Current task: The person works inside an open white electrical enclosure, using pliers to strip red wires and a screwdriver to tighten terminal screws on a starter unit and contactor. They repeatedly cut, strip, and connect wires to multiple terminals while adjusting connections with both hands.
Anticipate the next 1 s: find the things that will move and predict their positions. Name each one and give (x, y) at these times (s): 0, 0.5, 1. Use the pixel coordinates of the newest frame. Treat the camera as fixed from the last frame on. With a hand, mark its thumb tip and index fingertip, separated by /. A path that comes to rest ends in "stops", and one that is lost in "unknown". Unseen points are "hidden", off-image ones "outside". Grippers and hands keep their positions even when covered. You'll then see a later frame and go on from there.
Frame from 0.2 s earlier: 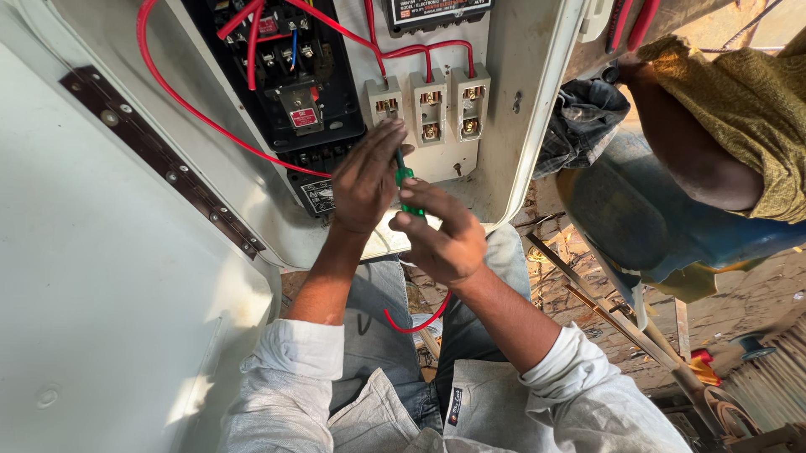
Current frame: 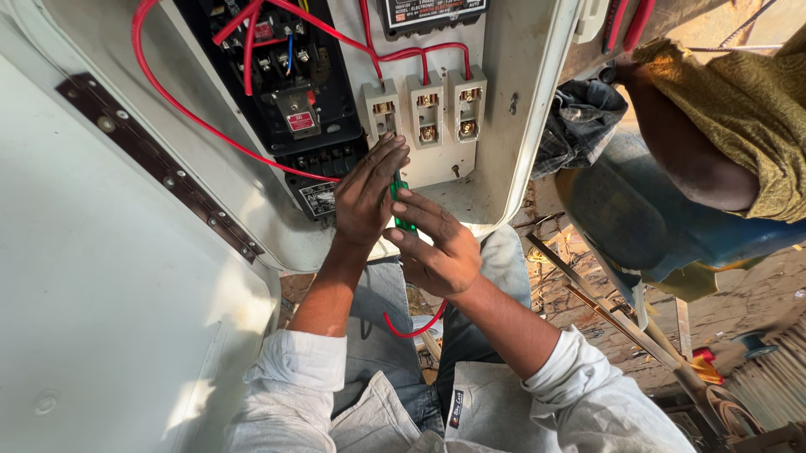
left hand: (401, 165)/(404, 143) (399, 160)/(403, 141) (383, 147)/(380, 120)
right hand: (399, 230)/(392, 227) (393, 227)/(395, 225) (430, 213)/(433, 187)

